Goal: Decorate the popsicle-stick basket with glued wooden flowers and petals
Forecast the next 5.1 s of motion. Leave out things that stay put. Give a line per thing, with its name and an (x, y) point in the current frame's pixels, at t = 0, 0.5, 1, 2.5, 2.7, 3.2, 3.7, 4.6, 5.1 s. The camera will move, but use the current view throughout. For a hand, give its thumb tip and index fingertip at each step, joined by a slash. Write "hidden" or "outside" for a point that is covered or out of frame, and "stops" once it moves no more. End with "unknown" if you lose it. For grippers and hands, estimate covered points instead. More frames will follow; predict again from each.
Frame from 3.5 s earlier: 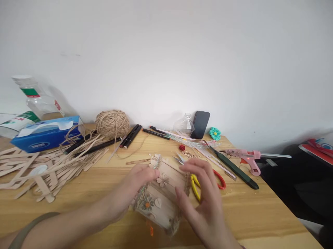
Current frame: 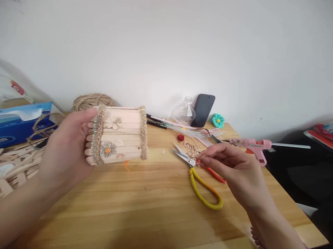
popsicle-stick basket with twine trim: hidden hidden hidden (124, 172) (124, 172) (132, 177) (135, 180) (135, 183) (136, 183)
small wooden petal: (198, 159) (177, 162) (138, 159) (132, 165) (133, 166) (138, 171) (138, 174) stops
right hand: (201, 156)/(204, 156) (175, 161)/(179, 164) (149, 156)/(139, 163) (145, 161)/(136, 171) (142, 162)/(140, 174) (151, 171)/(142, 175) (150, 173)/(144, 186) (149, 176)/(145, 189) (150, 177)/(144, 191)

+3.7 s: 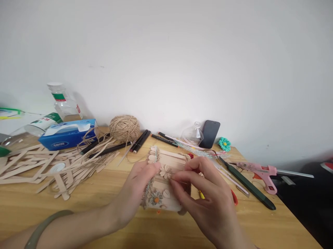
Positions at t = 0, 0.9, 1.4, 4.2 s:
left hand: (161, 161)/(171, 166) (156, 162)/(157, 183) (155, 164)/(158, 181) (156, 151)/(169, 160)

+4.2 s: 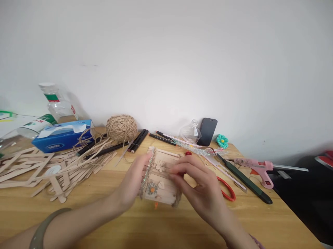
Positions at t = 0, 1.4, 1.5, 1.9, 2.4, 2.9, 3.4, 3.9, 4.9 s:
popsicle-stick basket with twine trim: (161, 177) (148, 168) (148, 169) (147, 166) (143, 168) (149, 180) (150, 191) (146, 191) (147, 193)
short orange string: (156, 205) (160, 153) (159, 154) (225, 126) (202, 160) (179, 194) (142, 229) stops
small wooden petal: (168, 170) hidden hidden hidden hidden hidden (159, 175) (158, 176) (160, 169)
left hand: (153, 150)/(167, 158) (154, 139)/(145, 158) (153, 140)/(144, 155) (152, 136)/(150, 161) (153, 137)/(145, 162) (153, 171)/(156, 168) (157, 176)/(162, 177) (156, 173)/(159, 175) (157, 171)/(156, 167)
right hand: (175, 173)/(169, 177) (165, 169)/(161, 170) (158, 172)/(155, 174) (220, 145)/(216, 148) (211, 168)/(207, 169) (186, 175)/(180, 172) (165, 185)/(160, 181) (168, 183)/(159, 178) (165, 168)/(161, 172)

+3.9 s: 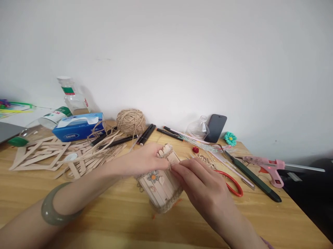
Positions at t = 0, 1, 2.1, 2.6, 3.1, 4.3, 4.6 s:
popsicle-stick basket with twine trim: (159, 179) (159, 182) (162, 181) (163, 180) (165, 179) (165, 171) (166, 169)
small wooden petal: (171, 166) (171, 161) (172, 168) (172, 167) (179, 174) hidden hidden
left hand: (168, 164)/(171, 166) (168, 163)/(167, 159) (171, 170)/(173, 166) (172, 170)/(177, 167) (171, 167)/(175, 164) unknown
right hand: (180, 173)/(171, 168) (176, 160)/(172, 164) (179, 171)/(173, 175) (179, 175)/(171, 172) (185, 178)/(179, 178) (293, 198)/(296, 196) (275, 170)/(276, 168)

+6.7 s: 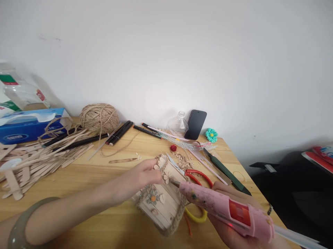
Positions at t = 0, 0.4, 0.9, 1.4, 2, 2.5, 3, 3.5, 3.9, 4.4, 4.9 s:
popsicle-stick basket with twine trim: (161, 196) (161, 195) (154, 186) (147, 179) (135, 173) (131, 177) (130, 173) (131, 176) (130, 177) (130, 179) (131, 181)
pink hot glue gun: (226, 209) (227, 210) hidden hidden (244, 166) stops
small wooden petal: hidden hidden hidden hidden hidden (168, 170) (145, 169) (142, 169) (142, 168) (140, 169) (139, 170)
left hand: (165, 178)/(167, 181) (164, 178)/(164, 179) (158, 167)/(158, 170) (151, 159)/(151, 155) (138, 158)/(136, 154) (132, 159)/(134, 160) (132, 162)/(133, 163) (132, 163)/(136, 162) (133, 165)/(133, 166) (133, 168)/(136, 167) (134, 169)/(138, 167)
right hand: (198, 198)/(188, 190) (201, 197)/(190, 203) unknown

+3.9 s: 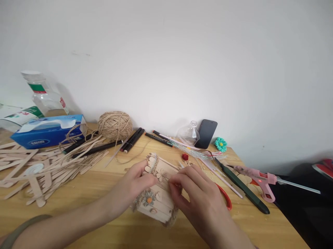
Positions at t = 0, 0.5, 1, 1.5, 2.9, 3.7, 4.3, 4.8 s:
popsicle-stick basket with twine trim: (158, 190) (159, 192) (160, 194) (160, 195) (159, 199) (160, 200) stops
small wooden petal: (168, 180) (166, 181) (165, 182) (168, 182) (169, 187) (167, 188) stops
left hand: (160, 177)/(160, 177) (161, 180)/(163, 179) (162, 181)/(164, 179) (162, 180)/(166, 178) (164, 180)/(168, 179) (166, 183)/(165, 185) (166, 184)/(164, 187) (165, 190)/(165, 190)
right hand: (175, 179)/(172, 191) (174, 181)/(170, 192) (175, 181)/(169, 191) (178, 183)/(172, 193) (174, 190)/(171, 196) (176, 189)/(174, 199) (176, 187)/(174, 200) (176, 188)/(173, 201)

